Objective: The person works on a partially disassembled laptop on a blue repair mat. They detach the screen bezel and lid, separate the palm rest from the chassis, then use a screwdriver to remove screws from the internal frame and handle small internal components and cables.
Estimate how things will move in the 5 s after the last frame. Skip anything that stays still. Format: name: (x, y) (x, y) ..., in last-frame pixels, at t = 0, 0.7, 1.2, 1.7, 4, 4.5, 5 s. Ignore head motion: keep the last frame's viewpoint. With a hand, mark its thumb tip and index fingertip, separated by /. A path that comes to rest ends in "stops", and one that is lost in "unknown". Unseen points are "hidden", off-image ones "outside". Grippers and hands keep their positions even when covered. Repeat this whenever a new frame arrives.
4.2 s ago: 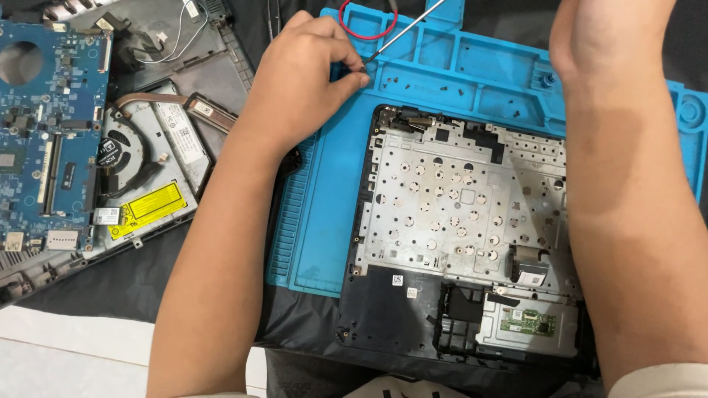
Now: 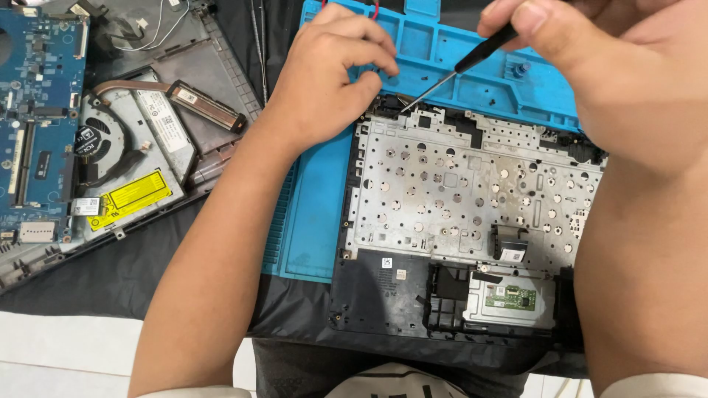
black-handled screwdriver: (470, 61) (460, 60) (455, 72) (446, 61) (587, 196) (580, 195) (574, 195)
left hand: (368, 76)/(388, 70) (368, 95)/(382, 91) (369, 110)/(379, 103) (370, 109)/(381, 101) (456, 170)/(462, 161) (452, 165)/(454, 157) (447, 162)/(454, 154)
right hand: (652, 38)/(634, 34) (517, 19)/(508, 14) (511, 41)/(520, 13) (501, 39)/(484, 24) (680, 181)/(656, 194) unknown

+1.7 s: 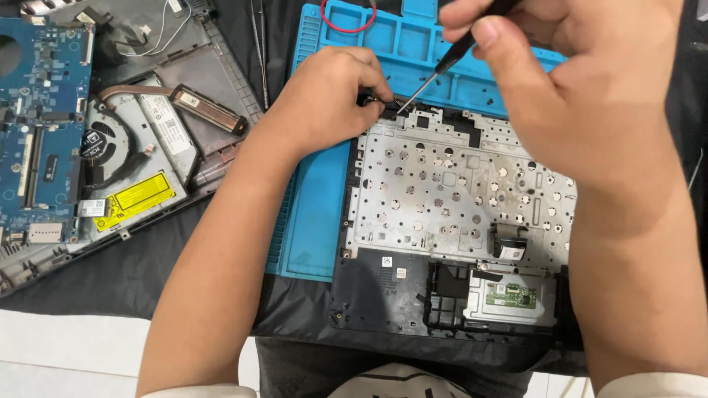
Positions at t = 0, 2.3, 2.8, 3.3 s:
black-handled screwdriver: (451, 57) (599, 194) (591, 194) (585, 194)
left hand: (375, 107)/(386, 98) (463, 169)/(468, 159) (458, 163)/(461, 155) (454, 160)/(460, 152)
right hand: (508, 34)/(490, 19) (697, 179)/(671, 193) unknown

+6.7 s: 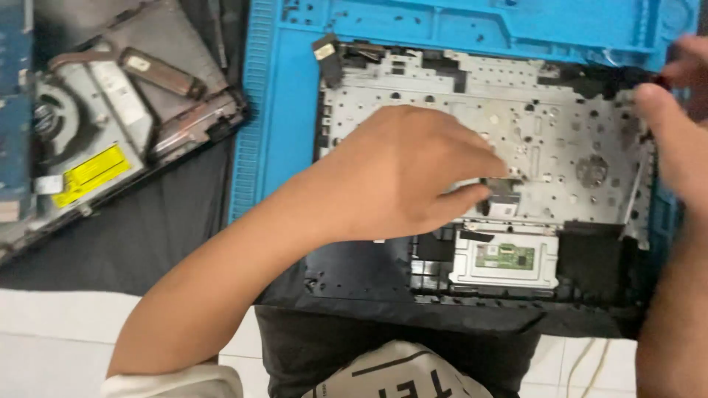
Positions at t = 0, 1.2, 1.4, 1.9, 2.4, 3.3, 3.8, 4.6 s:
small black laptop speaker: hidden (448, 195) (448, 178) (457, 192) (454, 234) (429, 151) stops
small black laptop speaker: (329, 60) (329, 60) (329, 60) (329, 60) (329, 60) (348, 74) (401, 116) (502, 196)
thin white speaker wire: hidden (442, 47) (483, 87) (479, 185) (488, 145) (546, 196) (534, 203) hidden
left hand: (484, 197)/(489, 187) (439, 190)/(460, 173) (455, 191)/(454, 157) (476, 215)/(471, 176) (454, 247)/(467, 235) (338, 92)/(367, 63) unknown
right hand: (650, 112)/(674, 76) (504, 211)/(498, 170) (506, 211)/(500, 172) (513, 196)/(517, 160) (513, 201)/(477, 183) (555, 191)/(552, 179) (561, 206)/(555, 185) (491, 213)/(498, 180)

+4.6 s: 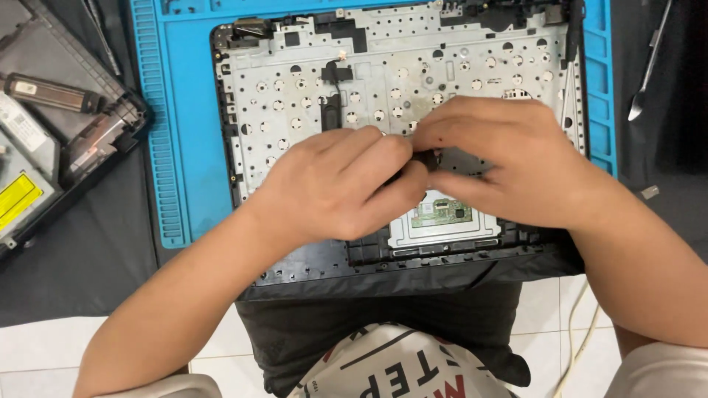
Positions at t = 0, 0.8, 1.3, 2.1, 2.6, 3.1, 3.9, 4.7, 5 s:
small black laptop speaker: (331, 113) (324, 101) (241, 247) (249, 255) (246, 254) (262, 243) (261, 233) (268, 229) (269, 227)
small black laptop speaker: (426, 160) (486, 98) (490, 89) (500, 85) (500, 84) (510, 79) stops
thin white speaker wire: hidden hidden (373, 196) (373, 198) (376, 197) (358, 215) (360, 221) (385, 233) (393, 233)
left hand: (398, 167)/(408, 160) (337, 109)/(315, 86) (261, 246)/(236, 222) (266, 260)/(242, 243) (277, 285)/(252, 250) (271, 286)/(263, 259) (264, 290)/(270, 262) (278, 286)/(278, 261) (280, 283)/(280, 259)
right hand: (430, 179)/(427, 142) (492, 118)/(489, 83) (485, 119)/(491, 86) (489, 116)/(496, 81) (488, 113)/(495, 80) (501, 291)/(506, 259) (318, 270)/(294, 266) (340, 278)/(311, 263) (346, 276)/(322, 266)

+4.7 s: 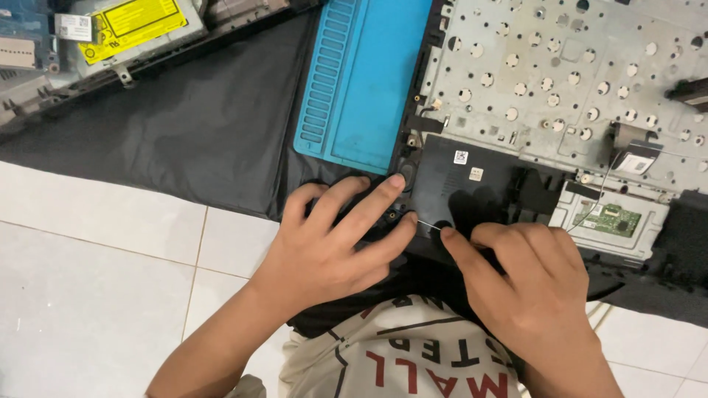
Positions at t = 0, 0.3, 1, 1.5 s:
right hand: (470, 256)/(450, 232) (473, 256)/(457, 239) (485, 256)/(473, 243) (477, 235)/(462, 220)

